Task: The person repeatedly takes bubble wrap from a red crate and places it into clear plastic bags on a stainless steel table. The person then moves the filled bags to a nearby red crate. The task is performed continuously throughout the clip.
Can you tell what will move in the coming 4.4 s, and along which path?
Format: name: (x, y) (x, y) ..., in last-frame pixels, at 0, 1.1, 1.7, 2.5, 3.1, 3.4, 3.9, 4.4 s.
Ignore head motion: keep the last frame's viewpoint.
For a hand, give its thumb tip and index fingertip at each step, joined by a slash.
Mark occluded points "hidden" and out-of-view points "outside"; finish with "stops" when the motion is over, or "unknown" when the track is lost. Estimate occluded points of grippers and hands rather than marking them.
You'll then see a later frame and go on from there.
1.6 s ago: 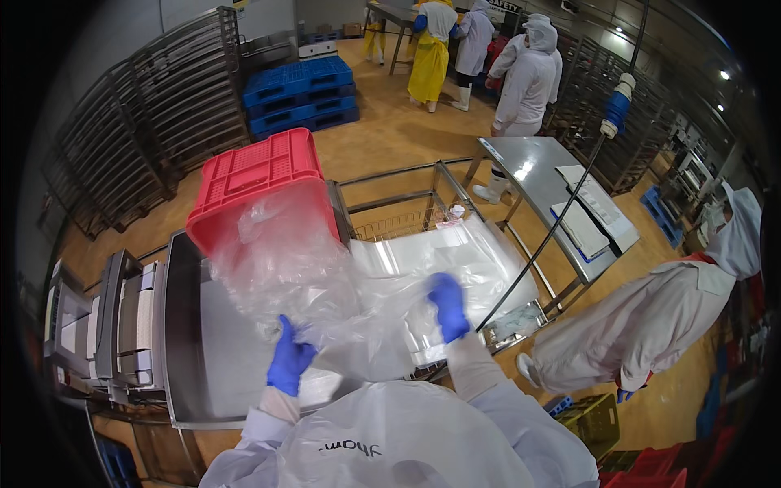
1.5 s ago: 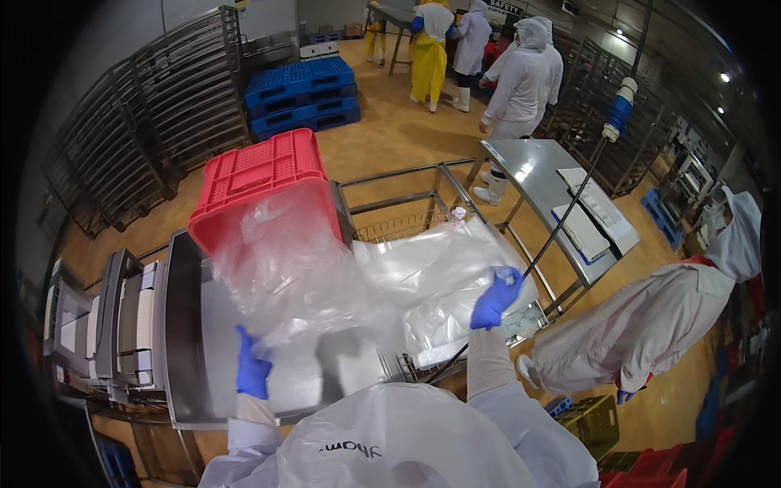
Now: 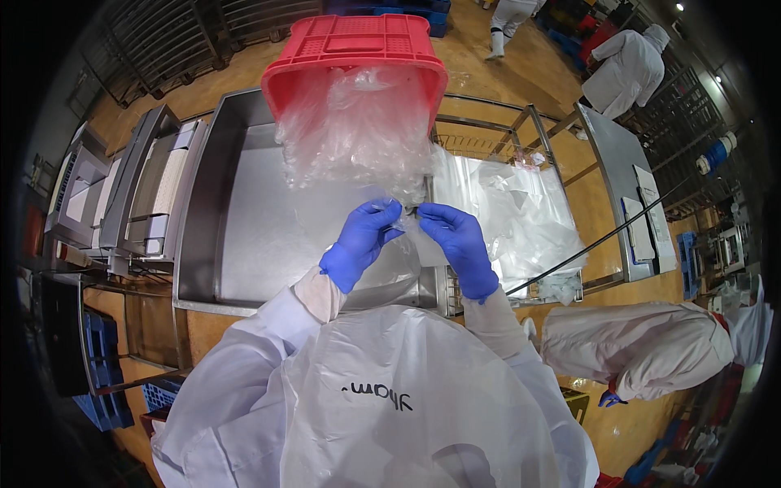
clear plastic bag: (381, 250) (441, 236) (361, 248) (370, 224) (387, 232) (393, 221) (407, 195) (401, 199)
left hand: (392, 207)/(397, 202) (393, 209)/(407, 221) (327, 211)/(334, 191) (306, 217)/(316, 211) (319, 220)/(323, 218) (330, 217)/(332, 209) (329, 200)/(343, 191) (324, 207)/(332, 185)
right hand: (427, 222)/(422, 211) (470, 226)/(476, 219) (401, 289)/(374, 277) (430, 224)/(429, 229) (451, 222)/(446, 214) (450, 218)/(447, 215) (479, 189)/(480, 167) (482, 202)/(480, 187)

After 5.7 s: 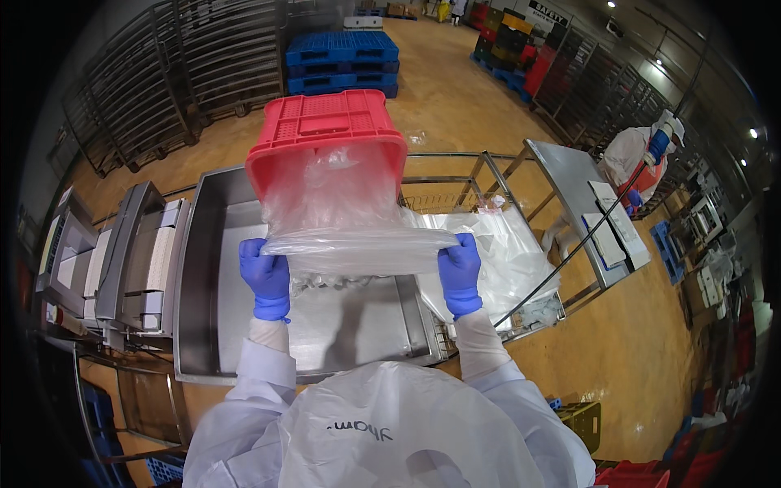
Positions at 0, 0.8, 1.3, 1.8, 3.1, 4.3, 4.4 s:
clear plastic bag: (360, 250) (378, 243) (332, 265) (296, 266) (386, 339) stops
clear plastic bag: hidden hidden hidden hidden (462, 259) (441, 272) (451, 277)
left hand: (274, 250)/(276, 241) (286, 260)/(288, 248) (426, 243)/(436, 191) (270, 340)/(260, 292) (288, 234)/(253, 212) (392, 275)/(390, 257) (383, 282)/(380, 264)
right hand: (445, 252)/(441, 248) (478, 234)/(477, 225) (437, 219)/(432, 213) (348, 172)/(383, 150) (479, 250)/(490, 256) (494, 295)/(498, 276) (513, 276)/(520, 260)

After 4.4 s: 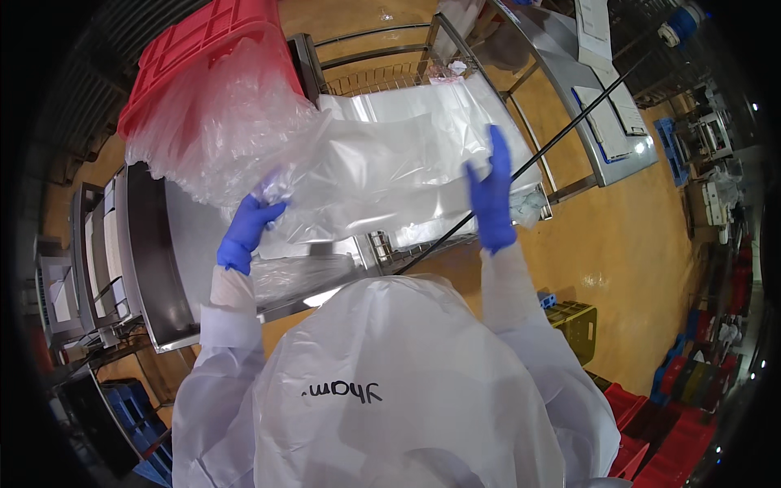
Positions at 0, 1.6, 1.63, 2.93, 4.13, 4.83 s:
clear plastic bag: (372, 181) (263, 266) (263, 274) (212, 250) (263, 469) (263, 373)
left hand: (287, 201)/(286, 176) (202, 264)/(207, 260) (205, 255)/(211, 252) (185, 298)/(182, 296) outside (256, 413)/(248, 409)
right hand: (466, 174)/(477, 149) (269, 198)/(238, 180) (254, 210)/(217, 194) (250, 200)/(234, 187) (235, 432)/(230, 430) (271, 321)/(268, 319)

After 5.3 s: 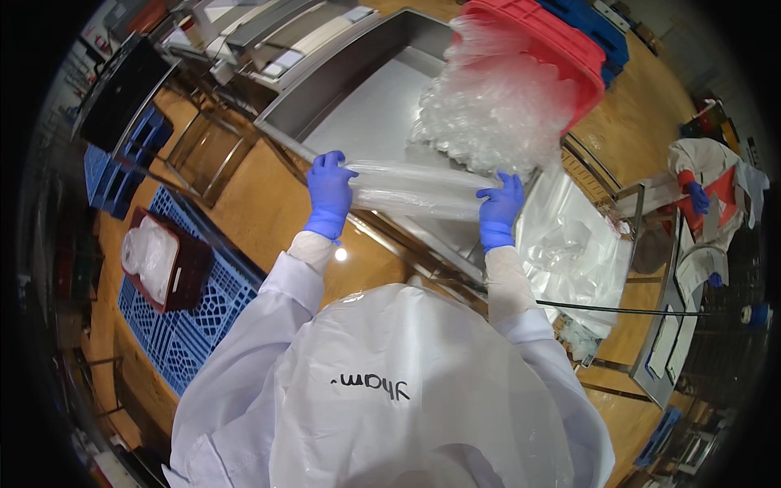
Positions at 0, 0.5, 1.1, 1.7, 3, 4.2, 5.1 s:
clear plastic bag: hidden (425, 222) (425, 222) (425, 222) (425, 222) (415, 152) (472, 78)
clear plastic bag: (417, 190) (477, 170) (524, 155) (527, 104) hidden hidden hidden
left hand: (340, 179)/(353, 171) (401, 143)/(391, 134) (444, 173)/(479, 146) (537, 92)/(536, 61) (508, 101)/(505, 75) (369, 150)/(382, 153) (481, 56)/(474, 50)
right hand: (494, 195)/(486, 189) (549, 192)/(545, 184) (579, 143)/(575, 135) (544, 117)/(555, 110) (507, 110)/(521, 100) (488, 130)/(504, 96) (509, 112)/(501, 89)

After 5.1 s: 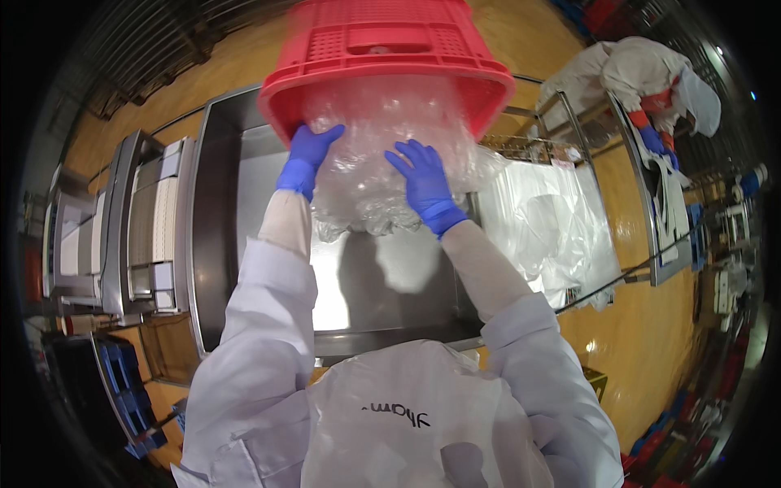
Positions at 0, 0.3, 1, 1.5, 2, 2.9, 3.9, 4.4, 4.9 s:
clear plastic bag: hidden (557, 244) (528, 270) (466, 256) (505, 289) (501, 331) (507, 344) (484, 289) (440, 262)
left hand: (335, 127)/(320, 117) (383, 161)/(367, 124) (422, 255)/(449, 263) (420, 254)/(404, 251) (512, 260)/(507, 257) (433, 286)/(428, 277) (446, 284)/(439, 258) (415, 324)/(441, 300) (359, 269)/(355, 256)
right hand: (412, 176)/(387, 156) (417, 223)/(407, 196) (491, 302)/(495, 289) (476, 294)/(481, 264) (520, 285)/(524, 244) (492, 286)/(484, 267) (520, 324)/(501, 305) (519, 236)/(511, 222) (496, 241)/(497, 226)

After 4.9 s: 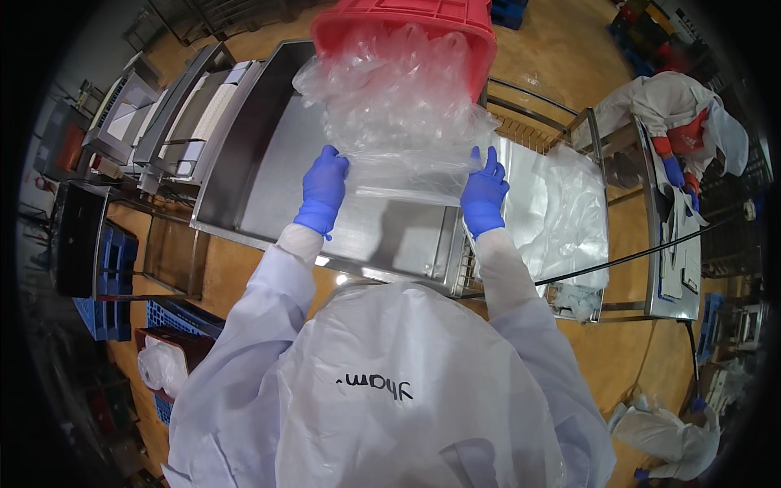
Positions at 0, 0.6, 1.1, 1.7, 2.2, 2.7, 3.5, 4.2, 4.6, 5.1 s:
clear plastic bag: (406, 174) (383, 196) (388, 189) (388, 162) (426, 139) (441, 83) hidden hidden hidden hidden
clear plastic bag: hidden hidden hidden hidden hidden (546, 208) (491, 194) (467, 180) (485, 192) (480, 180)
left hand: (339, 169)/(339, 158) (329, 178)/(339, 173) (338, 163)/(342, 153) (295, 163)/(301, 145) (375, 165)/(389, 122) (417, 128)/(422, 89) (462, 243)/(498, 197) (403, 147)/(402, 141) (429, 167)/(435, 128) (413, 91)/(425, 87)
right hand: (472, 185)/(475, 171) (433, 193)/(432, 190) (448, 190)/(443, 185) (486, 172)/(483, 164) (470, 123)/(464, 116) (458, 113)/(476, 112) (454, 242)/(437, 224) (541, 167)/(534, 159) (536, 175)/(535, 150) (539, 168)/(531, 150)

